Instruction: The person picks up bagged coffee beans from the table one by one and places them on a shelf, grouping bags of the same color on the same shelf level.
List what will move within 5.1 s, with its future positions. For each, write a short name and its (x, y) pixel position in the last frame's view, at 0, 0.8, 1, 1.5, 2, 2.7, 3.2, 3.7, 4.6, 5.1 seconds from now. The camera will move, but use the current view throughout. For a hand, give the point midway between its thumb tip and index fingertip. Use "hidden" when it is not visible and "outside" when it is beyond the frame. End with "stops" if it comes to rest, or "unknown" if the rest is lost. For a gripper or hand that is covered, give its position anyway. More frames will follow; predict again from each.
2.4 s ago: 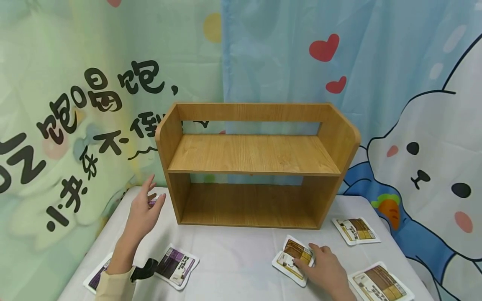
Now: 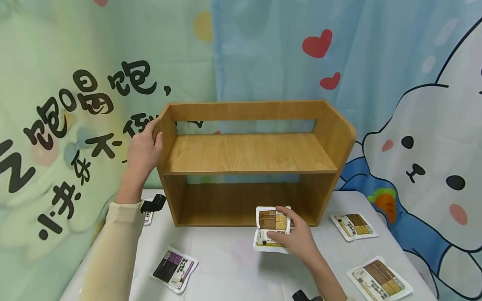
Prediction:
yellow and brown coffee bag: (273, 229) (257, 169) (247, 157) (220, 140) (198, 145) (199, 149) stops
right hand: (284, 214) (270, 159) (262, 147) (235, 130) (216, 134) (217, 142) (217, 143) (232, 148) (311, 204) (341, 215)

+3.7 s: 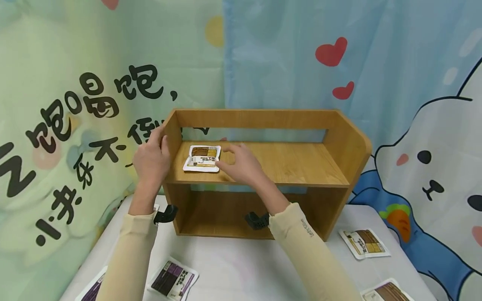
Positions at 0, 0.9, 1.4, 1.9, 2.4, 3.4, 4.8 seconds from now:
yellow and brown coffee bag: (364, 243) (364, 243) (364, 243) (364, 243) (361, 243) (367, 244) (309, 206)
right hand: (237, 156) (319, 218) (351, 231) unknown

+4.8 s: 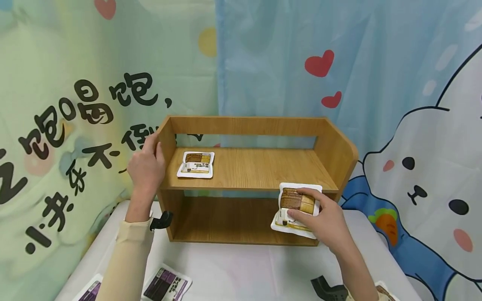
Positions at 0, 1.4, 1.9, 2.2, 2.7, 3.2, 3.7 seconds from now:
yellow and brown coffee bag: (297, 210) (246, 156) (250, 160) (249, 163) stops
right hand: (304, 194) (258, 149) (261, 151) (264, 154) stops

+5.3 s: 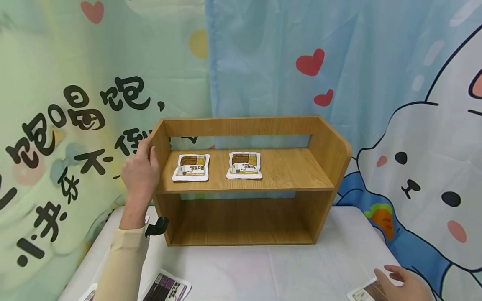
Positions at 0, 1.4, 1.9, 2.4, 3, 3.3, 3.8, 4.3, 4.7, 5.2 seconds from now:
yellow and brown coffee bag: (373, 293) hidden (329, 240) (310, 188) (295, 160) (293, 160) stops

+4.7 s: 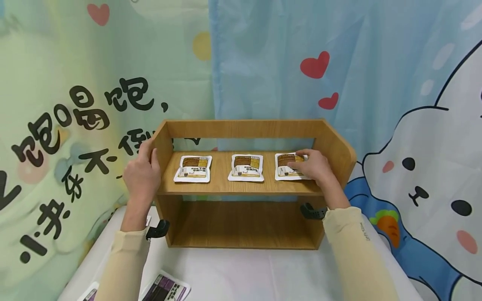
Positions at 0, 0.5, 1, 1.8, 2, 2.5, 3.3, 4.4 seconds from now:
purple coffee bag: (166, 289) (166, 289) (166, 289) (166, 289) (166, 289) (166, 289) (167, 296) (175, 280)
left hand: (176, 144) (176, 143) (176, 143) (176, 144) (176, 144) (169, 169) (191, 271) (196, 258)
right hand: (305, 157) (305, 158) (307, 151) (349, 139) (350, 144) stops

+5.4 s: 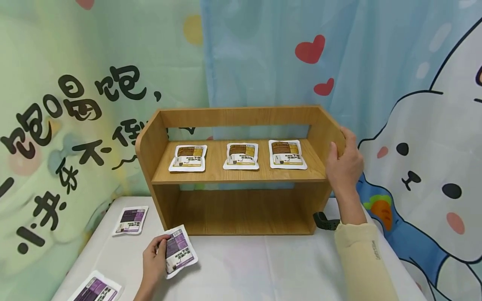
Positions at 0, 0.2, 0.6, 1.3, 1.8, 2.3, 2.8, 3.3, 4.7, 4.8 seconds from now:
purple coffee bag: (178, 251) (183, 245) (188, 235) (197, 212) (198, 205) (197, 207) stops
left hand: (188, 230) (200, 228) (210, 221) (218, 202) (222, 198) (221, 202) (219, 205) (219, 205) (182, 226) (176, 224)

